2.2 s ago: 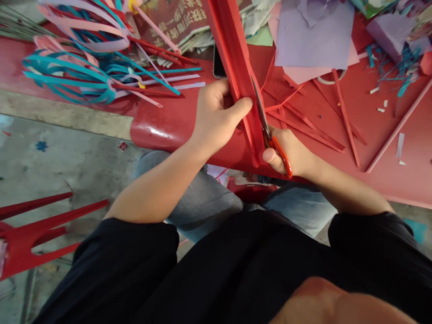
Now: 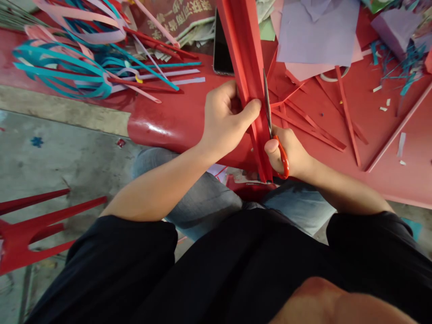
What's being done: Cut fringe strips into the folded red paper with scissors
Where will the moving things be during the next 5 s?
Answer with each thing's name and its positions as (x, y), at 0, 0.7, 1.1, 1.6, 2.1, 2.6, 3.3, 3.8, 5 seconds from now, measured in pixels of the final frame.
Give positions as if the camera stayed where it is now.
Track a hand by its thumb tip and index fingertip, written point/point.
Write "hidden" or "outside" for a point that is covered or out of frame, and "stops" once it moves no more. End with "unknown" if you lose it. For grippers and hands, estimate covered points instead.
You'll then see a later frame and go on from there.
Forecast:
folded red paper: (251, 88) (242, 80) (248, 107) (252, 116) (253, 117) (263, 133) (262, 133) (261, 123) (247, 130)
scissors with red and yellow handles: (272, 133) (267, 135) (267, 135) (269, 135) (267, 136) (276, 126) (275, 126) (273, 108) (306, 87)
left hand: (267, 95)/(250, 107) (248, 76)/(243, 80) (253, 84)/(249, 95) (259, 91)/(251, 104) (256, 92)/(251, 102) (272, 113)/(263, 117) (271, 113)/(258, 119) (274, 101)/(256, 109) (257, 110)/(256, 108)
right hand: (262, 143)/(270, 147) (259, 150)/(271, 151) (266, 159)/(260, 152) (262, 147)/(271, 151) (265, 157)/(262, 148) (271, 141)/(264, 142) (264, 142)/(268, 143) (265, 115)/(275, 131) (278, 96)/(286, 93)

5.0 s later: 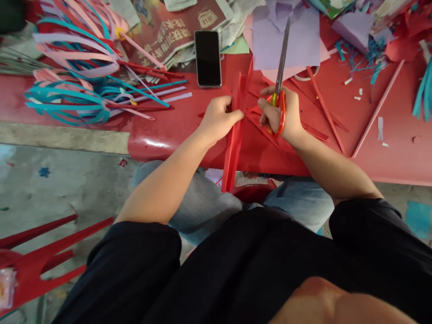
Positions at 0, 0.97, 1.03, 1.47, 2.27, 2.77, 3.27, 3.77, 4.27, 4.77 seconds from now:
folded red paper: (234, 133) (239, 130) (239, 128) (252, 113) (232, 107) (204, 62) (258, 72) (242, 63) (163, 36) (178, 46)
scissors with red and yellow handles: (278, 88) (293, 75) (289, 78) (292, 84) (278, 128) (259, 116) (269, 105) (264, 94) (242, 119) (243, 126)
left hand: (240, 114)/(238, 113) (240, 121)/(234, 121) (241, 120)/(234, 120) (252, 121)/(247, 115) (240, 101)/(232, 108) (230, 84)/(227, 96) (260, 140)/(263, 141) (263, 129)/(263, 127) (165, 51)/(169, 44) (179, 48)/(182, 47)
right hand: (255, 100)/(262, 96) (269, 86)/(277, 79) (263, 90)/(273, 83) (259, 97)/(275, 90) (255, 134)/(252, 123) (249, 121)/(254, 118) (249, 115)/(257, 110) (253, 104)/(257, 96) (252, 134)/(239, 128) (250, 142)/(236, 135)

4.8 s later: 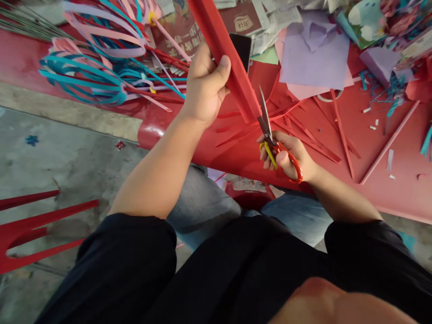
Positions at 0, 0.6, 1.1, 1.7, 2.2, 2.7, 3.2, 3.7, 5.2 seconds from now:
folded red paper: (223, 50) (227, 54) (230, 57) (245, 69) (246, 66) (248, 68) (266, 81) (264, 81) (263, 90)
scissors with red and yellow handles: (270, 139) (270, 139) (267, 138) (274, 138) (274, 139) (273, 139) (278, 137) (279, 136) (280, 142)
left hand: (226, 52)/(225, 50) (236, 67)/(227, 49) (231, 72)/(228, 53) (252, 94)/(249, 63) (256, 96)/(250, 68) (256, 103)/(252, 72) (276, 118)/(270, 94) (277, 123)/(273, 95) (272, 112)/(268, 107)
right hand: (279, 157)/(258, 145) (273, 153)/(258, 144) (270, 164)/(260, 144) (283, 164)/(261, 141) (274, 154)/(262, 147) (280, 165)/(263, 145) (280, 157)/(273, 151) (276, 151)/(271, 148) (278, 156)/(286, 159)

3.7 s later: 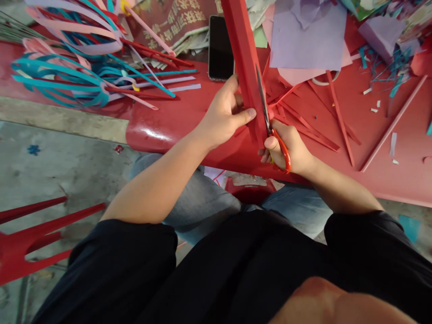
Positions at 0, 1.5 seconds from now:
folded red paper: (246, 65) (245, 76)
left hand: (264, 113)/(259, 81) (256, 101)/(254, 96)
right hand: (265, 144)/(262, 141) (266, 149)/(278, 151)

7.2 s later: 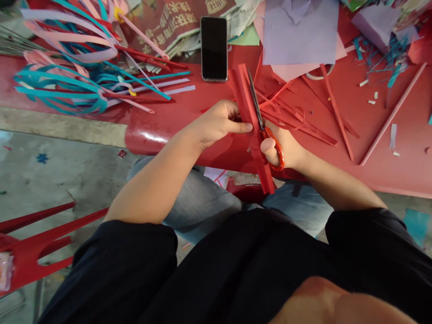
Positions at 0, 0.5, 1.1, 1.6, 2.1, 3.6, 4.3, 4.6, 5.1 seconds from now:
folded red paper: (254, 128) (257, 140) (255, 127) (250, 117) (243, 107) (191, 22) (208, 38) (213, 37) (216, 40)
scissors with red and yellow handles: hidden (264, 127) (267, 117) (264, 116) (263, 119) (255, 131) (256, 128) stops
left hand: (259, 129)/(253, 126) (258, 139)/(257, 136) (256, 122)/(250, 124) (249, 110)/(249, 111) unknown

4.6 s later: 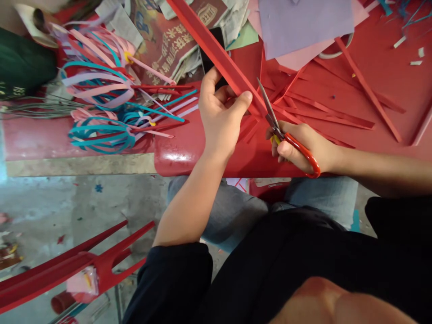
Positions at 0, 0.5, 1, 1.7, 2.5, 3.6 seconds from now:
folded red paper: (215, 50) (217, 52) (219, 55) (236, 65) (236, 63) (242, 80)
left hand: (248, 95)/(220, 53) (245, 99)/(218, 56) (241, 104)/(219, 62) (266, 111)/(255, 85) (266, 113)/(246, 77) (265, 96)/(257, 110)

